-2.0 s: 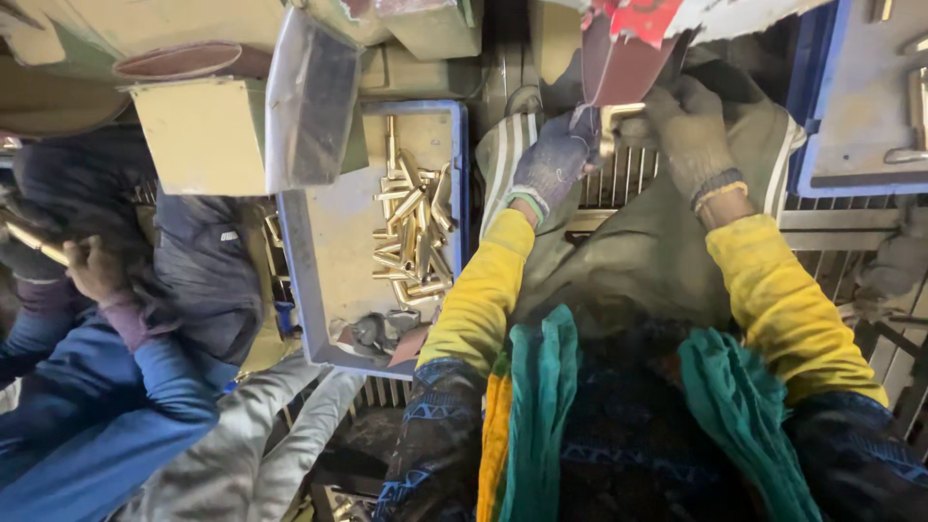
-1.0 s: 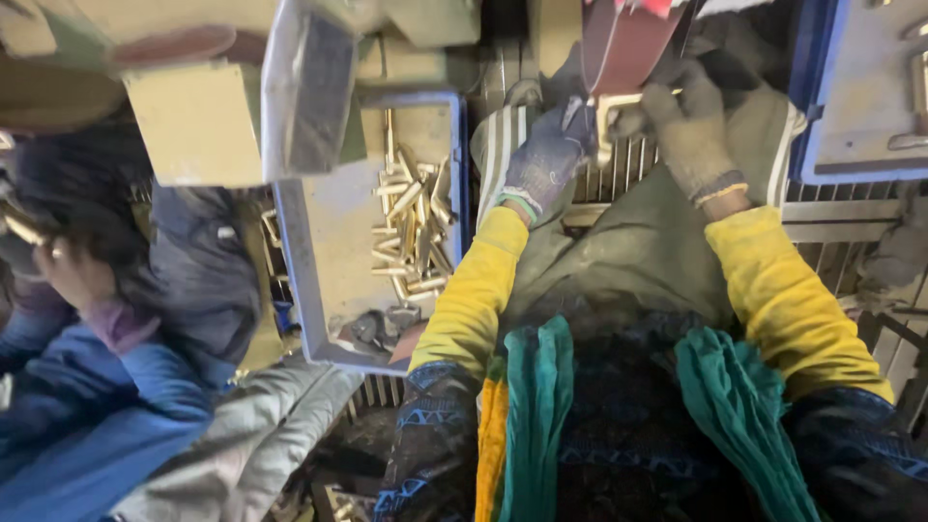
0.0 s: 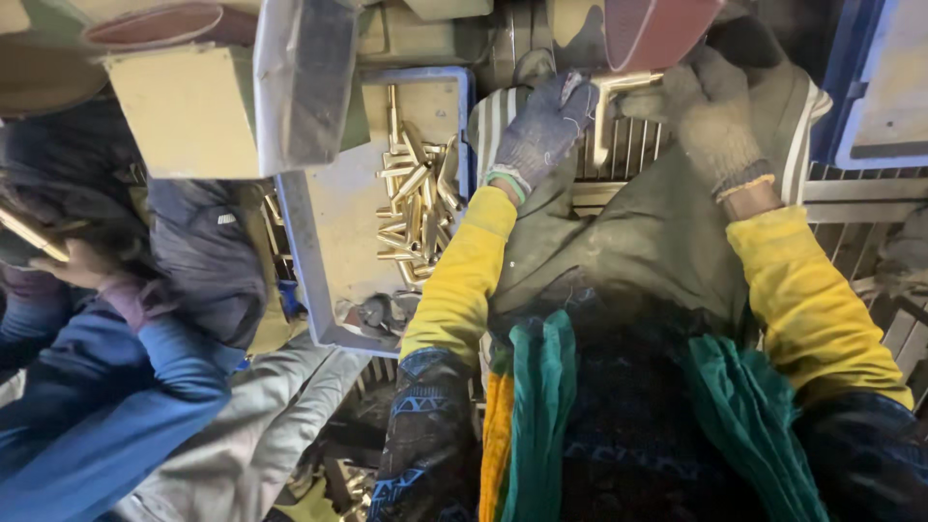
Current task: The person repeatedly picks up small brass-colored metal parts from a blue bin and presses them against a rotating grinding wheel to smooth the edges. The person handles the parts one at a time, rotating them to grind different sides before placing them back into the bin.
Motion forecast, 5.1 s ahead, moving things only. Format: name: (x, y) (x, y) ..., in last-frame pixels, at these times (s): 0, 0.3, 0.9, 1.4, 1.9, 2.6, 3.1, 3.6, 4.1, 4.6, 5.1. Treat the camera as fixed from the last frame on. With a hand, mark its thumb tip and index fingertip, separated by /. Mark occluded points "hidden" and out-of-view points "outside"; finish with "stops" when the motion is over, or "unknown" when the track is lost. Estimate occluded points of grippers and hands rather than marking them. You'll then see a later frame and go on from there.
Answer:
brass lever door handle: (612, 87) (604, 98) (616, 81) (629, 127) (615, 233) (662, 234) (617, 77) (615, 78) (691, 138) (637, 78) (637, 80)
left hand: (591, 91)/(586, 93) (586, 76)/(592, 107) (591, 92)/(585, 72) (605, 151)/(607, 127) (628, 250)/(609, 210) (583, 234)/(587, 191) (568, 72)/(580, 72) (572, 81)/(582, 82) (602, 147)/(611, 109) (585, 81)/(602, 88) (586, 75)/(601, 75)
right hand: (670, 67)/(655, 55) (667, 47)/(648, 43) (679, 73)/(674, 57) (696, 102)/(679, 93) (629, 228)/(639, 182) (680, 242)/(696, 183) (663, 38)/(645, 14) (657, 47)/(630, 66) (665, 154)/(698, 94) (659, 91)/(697, 18) (652, 75)/(659, 60)

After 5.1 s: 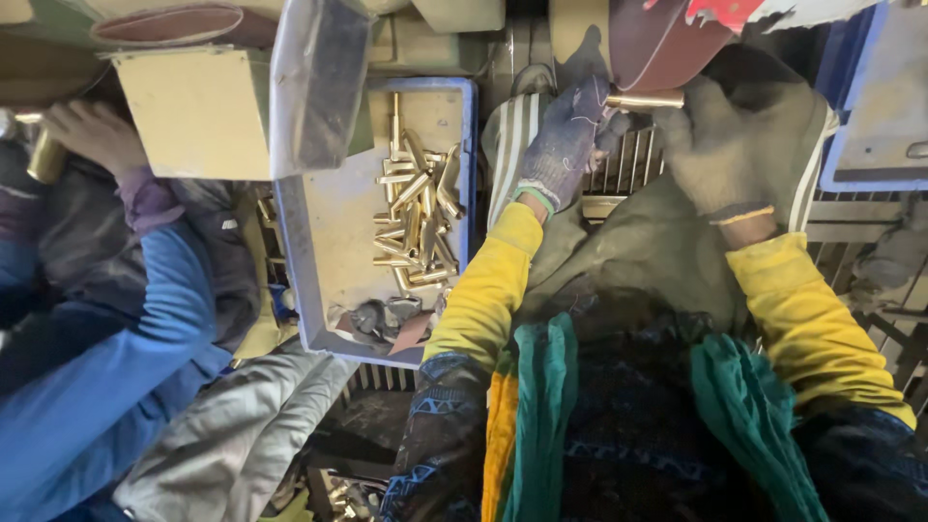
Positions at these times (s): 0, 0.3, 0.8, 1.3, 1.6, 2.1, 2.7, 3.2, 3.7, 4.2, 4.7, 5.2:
brass lever door handle: (647, 100) (664, 180) (669, 165) (657, 94) (632, 99) (668, 154) (633, 96) (681, 214) (690, 275) (662, 260) (651, 79) (656, 83)
left hand: (598, 93)/(611, 94) (611, 153)/(617, 138) (593, 139)/(604, 137) (584, 89)/(594, 89) (589, 85)/(600, 87) (603, 152)/(613, 130) (580, 68)/(594, 72) (630, 254)/(634, 213) (545, 275)/(546, 248) (616, 272)/(624, 221) (617, 83)/(623, 82) (596, 84)/(602, 94)
right hand: (662, 96)/(668, 83) (688, 159)/(671, 187) (647, 193)/(668, 140) (659, 100)/(685, 82) (667, 79)/(680, 55) (668, 165)/(696, 116) (644, 97)/(667, 72) (685, 240)/(685, 205) (669, 296)/(687, 261) (659, 259)/(656, 239) (654, 96)/(657, 82) (633, 97)/(645, 74)

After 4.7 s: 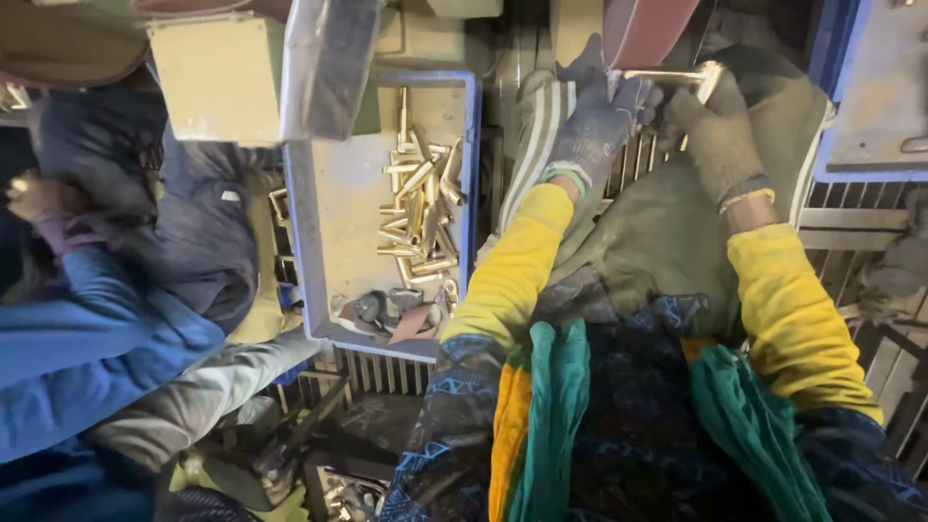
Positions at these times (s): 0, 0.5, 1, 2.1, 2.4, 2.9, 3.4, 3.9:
brass lever door handle: (674, 77) (679, 82) (673, 69) (643, 92) (641, 85) (676, 90) (688, 184) (702, 96)
left hand: (640, 81)/(646, 80) (620, 81)/(624, 91) (636, 70)/(640, 83) (641, 114)/(614, 91) (627, 100)/(615, 86) (618, 85)/(628, 83) (629, 196)/(644, 150) (649, 123)/(659, 88)
right hand: (677, 92)/(680, 80) (656, 94)/(668, 73) (671, 87)/(679, 69) (641, 106)/(646, 67) (647, 103)/(664, 76) (643, 107)/(656, 64) (683, 193)/(685, 177) (700, 133)/(703, 112)

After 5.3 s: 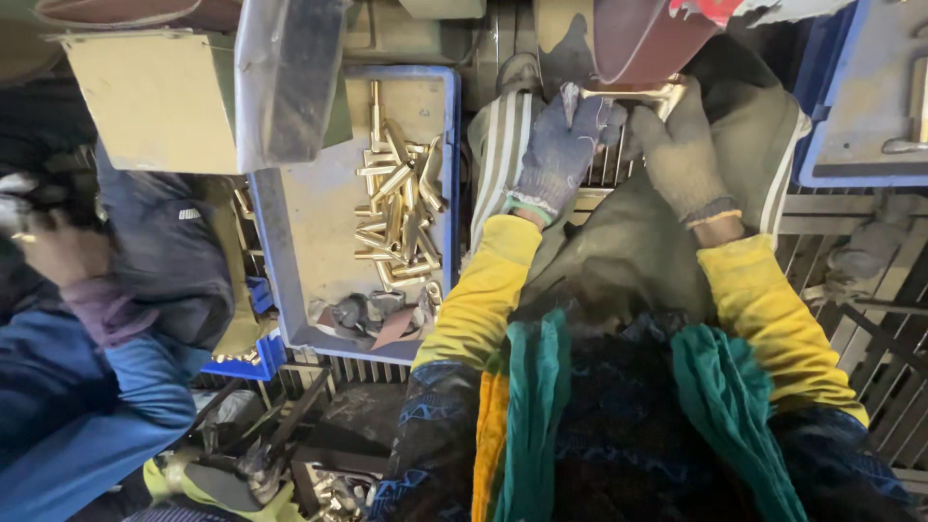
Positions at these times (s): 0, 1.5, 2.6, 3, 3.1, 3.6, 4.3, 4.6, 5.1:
brass lever door handle: (642, 96) (627, 277) (624, 136) (622, 127) (637, 156) (652, 271) (601, 147) (604, 148) (615, 138)
left hand: (598, 101)/(606, 107) (594, 313)/(587, 254) (614, 108)/(608, 110) (614, 122)/(620, 119) (630, 143)/(642, 132) (637, 297)/(644, 234) (592, 112)/(600, 119) (596, 107)/(615, 113) (603, 144)/(598, 137)
right hand: (640, 116)/(652, 86) (625, 268)/(634, 240) (608, 143)/(602, 151) (606, 142)/(603, 149) (609, 186)/(606, 178) (633, 304)/(681, 233) (615, 183)/(638, 168) (616, 181)/(641, 170) (642, 140)/(664, 134)

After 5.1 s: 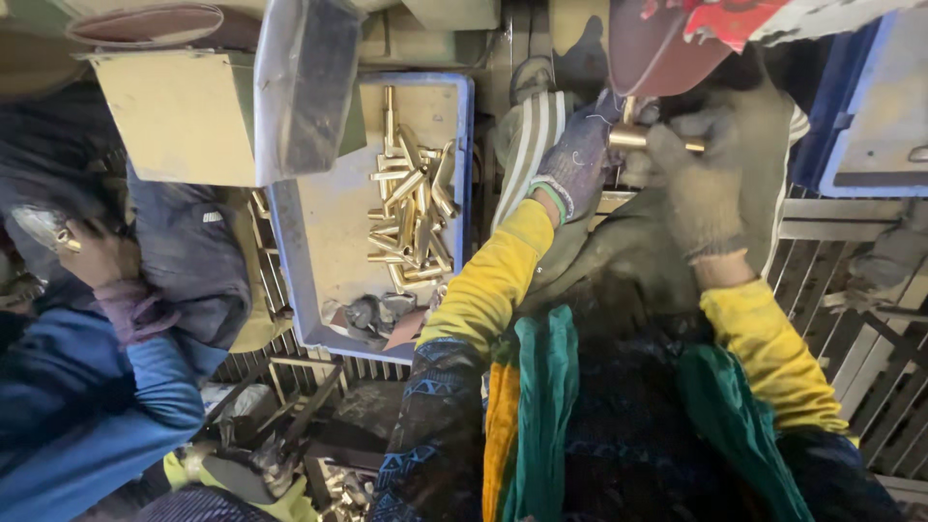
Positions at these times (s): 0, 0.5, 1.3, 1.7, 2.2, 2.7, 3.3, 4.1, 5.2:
brass lever door handle: (628, 128) (679, 220) (629, 230) (612, 175) (638, 136) (640, 93) (612, 111) (632, 283) (631, 239)
left hand: (615, 133)/(610, 126) (622, 239)/(639, 198) (595, 209)/(606, 178) (567, 148)/(567, 123) (594, 141)/(593, 112) (600, 104)/(605, 89) (579, 131)/(584, 126) (569, 314)/(570, 268) (634, 293)/(616, 224)
right hand: (656, 129)/(678, 123) (691, 256)/(730, 246) (661, 251)/(677, 209) (663, 178)/(647, 146) (676, 136)/(666, 100) (687, 82)/(674, 64) (640, 115)/(638, 106) (660, 254)/(664, 203) (661, 276)/(654, 257)

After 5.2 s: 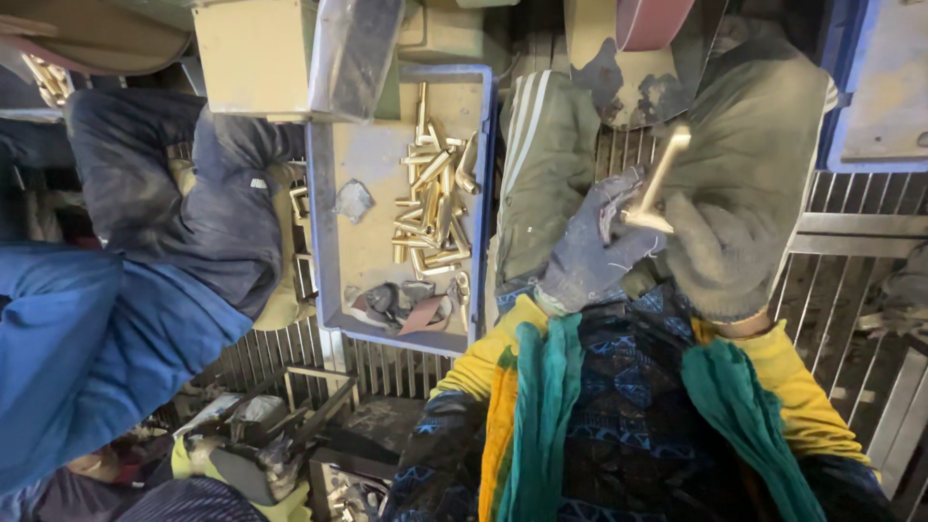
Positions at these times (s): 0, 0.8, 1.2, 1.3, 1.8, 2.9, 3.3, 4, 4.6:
brass lever door handle: (654, 188) (672, 115) (684, 62) (687, 73) (682, 155) (660, 124) (662, 65) (647, 170) (649, 204)
left hand: (654, 242)/(639, 177) (658, 136)/(668, 110) (658, 68)/(666, 89) (658, 67)/(664, 89) (647, 199)/(662, 142) (607, 126)/(612, 102) (601, 51)/(614, 51) (616, 194)/(638, 176) (532, 228)/(535, 196)
right hand: (683, 230)/(675, 199) (674, 148)/(694, 123) (668, 66)/(687, 50) (668, 71)/(687, 57) (651, 228)/(690, 185) (697, 146)/(670, 123) (688, 59)/(653, 65) (644, 198)/(658, 145) (650, 233)/(649, 191)

